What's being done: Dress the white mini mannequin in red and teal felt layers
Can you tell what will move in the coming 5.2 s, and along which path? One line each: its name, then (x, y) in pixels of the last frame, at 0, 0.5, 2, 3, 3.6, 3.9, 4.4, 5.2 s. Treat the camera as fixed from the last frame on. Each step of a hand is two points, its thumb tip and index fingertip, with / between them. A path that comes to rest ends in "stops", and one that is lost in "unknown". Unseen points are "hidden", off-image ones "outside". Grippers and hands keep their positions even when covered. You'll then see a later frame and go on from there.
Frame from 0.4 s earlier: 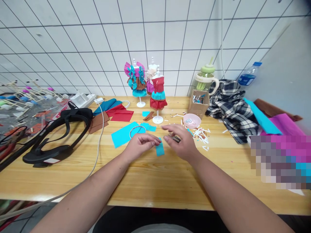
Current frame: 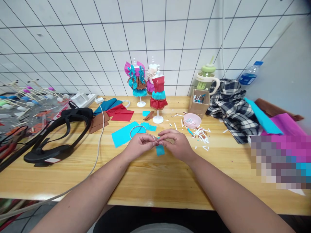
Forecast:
small teal felt strip: (160, 148) (159, 147) (160, 146) (158, 144) (158, 141) stops
left hand: (157, 144)/(158, 145) (154, 134)/(157, 134) (153, 136)/(154, 136) (157, 147)/(159, 145) (156, 150)/(157, 151) (157, 149)/(158, 150) (158, 148)/(159, 149) (158, 148)/(159, 147)
right hand: (159, 142)/(158, 142) (162, 140)/(160, 140) (172, 137)/(170, 139) (162, 150)/(161, 151) (163, 147)/(161, 150) (161, 149)/(161, 149) (162, 146)/(162, 147) (162, 145)/(162, 147)

